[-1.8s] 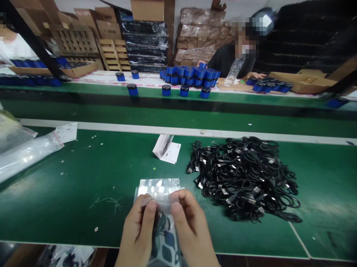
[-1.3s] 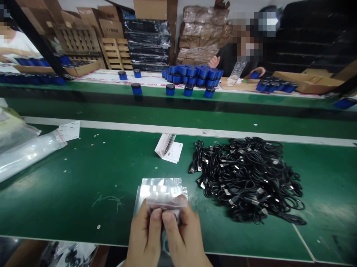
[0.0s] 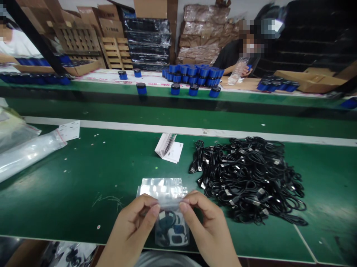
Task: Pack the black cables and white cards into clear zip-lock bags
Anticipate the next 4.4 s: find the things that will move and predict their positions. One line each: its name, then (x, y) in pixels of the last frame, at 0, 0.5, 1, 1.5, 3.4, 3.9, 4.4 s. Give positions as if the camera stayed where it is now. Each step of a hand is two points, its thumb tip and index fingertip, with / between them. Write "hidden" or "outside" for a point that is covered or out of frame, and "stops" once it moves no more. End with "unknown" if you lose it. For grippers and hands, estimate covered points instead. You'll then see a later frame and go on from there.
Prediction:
clear zip-lock bag: hidden hidden hidden hidden (159, 206) (165, 217) (152, 214)
left hand: (160, 204)/(159, 212) (158, 205)/(156, 216) (159, 198)/(161, 207) (163, 207)/(166, 215) unknown
right hand: (183, 203)/(182, 214) (181, 206)/(180, 217) (175, 205)/(172, 217) (168, 211)/(166, 227) (162, 229)/(160, 205) (173, 217)/(178, 200) (163, 230)/(159, 239)

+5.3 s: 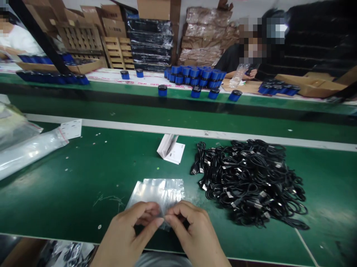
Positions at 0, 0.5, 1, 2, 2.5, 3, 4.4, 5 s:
clear zip-lock bag: (151, 205) (154, 197) (148, 204) (145, 199) (146, 199) (145, 199) (154, 191) (150, 202)
white printed card: hidden hidden hidden hidden (174, 147) (175, 149) hidden (151, 202)
left hand: (160, 219)/(160, 213) (161, 211)/(165, 217) (164, 213)/(167, 219) (156, 204)/(152, 221) (157, 202)/(152, 220) (156, 199)/(153, 216) (148, 200)/(150, 205) (161, 224)/(168, 226)
right hand: (168, 213)/(166, 223) (166, 218)/(161, 212) (170, 220)/(164, 194) (169, 198)/(161, 181) (175, 138)/(176, 153) (175, 148)/(174, 153) unknown

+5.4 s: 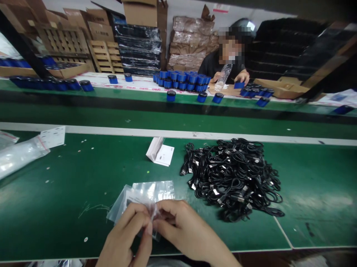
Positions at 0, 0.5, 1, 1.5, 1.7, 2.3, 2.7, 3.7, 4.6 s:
clear zip-lock bag: (141, 205) (139, 203) (137, 203) (140, 203) (140, 204) (150, 211) (147, 225) (159, 232) (158, 220)
white printed card: (139, 204) (140, 200) (137, 201) (138, 198) (138, 199) (147, 209) (143, 227) (160, 236) (159, 227)
coiled black USB cable: hidden (194, 162) (162, 208) (163, 219) (161, 215) (152, 208) (135, 224) (153, 235) (154, 223)
coiled black USB cable: hidden hidden (165, 189) (165, 189) (165, 189) (165, 189) (168, 193) (182, 180) (182, 180)
left hand: (146, 225)/(150, 238) (151, 211)/(152, 223) (150, 210)/(152, 220) (150, 218)/(156, 220) (150, 222)/(156, 224) (154, 229)/(163, 236) (153, 223)/(150, 226) (147, 205)/(147, 220) (145, 200)/(154, 202)
right hand: (156, 225)/(148, 231) (190, 153)/(192, 154) (163, 210)/(165, 221) (169, 236)/(148, 211) (177, 232)/(150, 217) (167, 214)/(164, 210) (167, 205)/(162, 199) (173, 203)/(174, 216) (168, 200)/(165, 215)

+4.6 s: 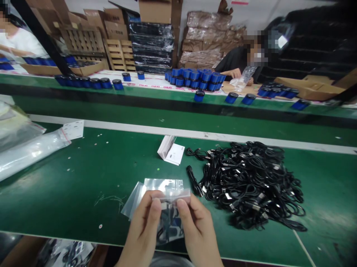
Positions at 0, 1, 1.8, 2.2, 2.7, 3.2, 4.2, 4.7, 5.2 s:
clear zip-lock bag: (170, 217) (171, 220) (169, 232) (144, 244) hidden hidden hidden hidden hidden
white printed card: (170, 225) (171, 227) (170, 238) (144, 253) hidden hidden hidden hidden hidden
coiled black USB cable: (166, 220) (168, 225) (166, 235) (136, 249) hidden hidden hidden hidden hidden
clear zip-lock bag: hidden hidden hidden (163, 199) (164, 211) (158, 215) (156, 205) (148, 201) (154, 196)
left hand: (158, 196)/(165, 200) (165, 208)/(172, 209) (164, 212)/(168, 220) (145, 219)/(148, 231) unknown
right hand: (179, 199)/(176, 213) (177, 207)/(174, 216) (176, 213)/(170, 223) (164, 222)/(159, 215) (167, 219)/(169, 200) (150, 236)/(153, 242) (163, 217)/(167, 230) (167, 218)/(161, 196) (173, 212)/(170, 225)

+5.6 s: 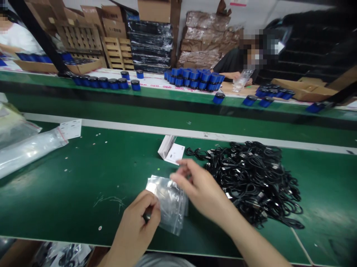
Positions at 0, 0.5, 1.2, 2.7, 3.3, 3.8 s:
clear zip-lock bag: (163, 204) (159, 203) (159, 202) (149, 195) (150, 209) (150, 202)
white printed card: hidden hidden (172, 162) hidden (149, 209) (146, 198)
stack of white cards: (167, 147) (167, 150) (166, 160) stops
left hand: (157, 202)/(156, 216) (158, 202)/(152, 220) (158, 202)/(154, 218) (143, 200)/(142, 210) (161, 230)/(168, 236) (161, 203)/(162, 216)
right hand: (171, 175)/(173, 164) (163, 128)/(165, 143) (172, 154)/(174, 162) unknown

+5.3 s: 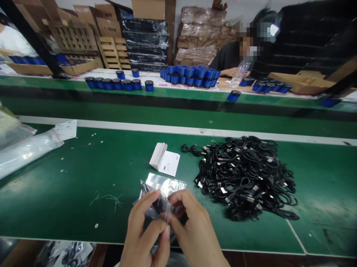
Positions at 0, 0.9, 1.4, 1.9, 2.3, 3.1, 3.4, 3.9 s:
coiled black USB cable: (158, 204) (159, 219) (156, 218) (159, 221) (166, 229) (164, 225) (165, 224) (160, 227)
clear zip-lock bag: (157, 205) (160, 219) (161, 221) (164, 218) (166, 220) (166, 222) (165, 223) (163, 224)
white printed card: (153, 202) (157, 224) (159, 221) (164, 226) (166, 235) (166, 231) stops
left hand: (157, 223)/(168, 232) (160, 203)/(157, 216) (152, 196)/(153, 207) (153, 194)/(155, 202) (163, 204)/(169, 211) (162, 200)/(166, 203) (163, 201)/(164, 211) (163, 202)/(165, 212)
right hand: (170, 213)/(167, 204) (168, 206)/(168, 215) (178, 198)/(176, 208) (170, 199)/(165, 206) (171, 201)/(166, 212) (170, 198)/(166, 204) (169, 200)/(168, 209) (170, 200)/(171, 212)

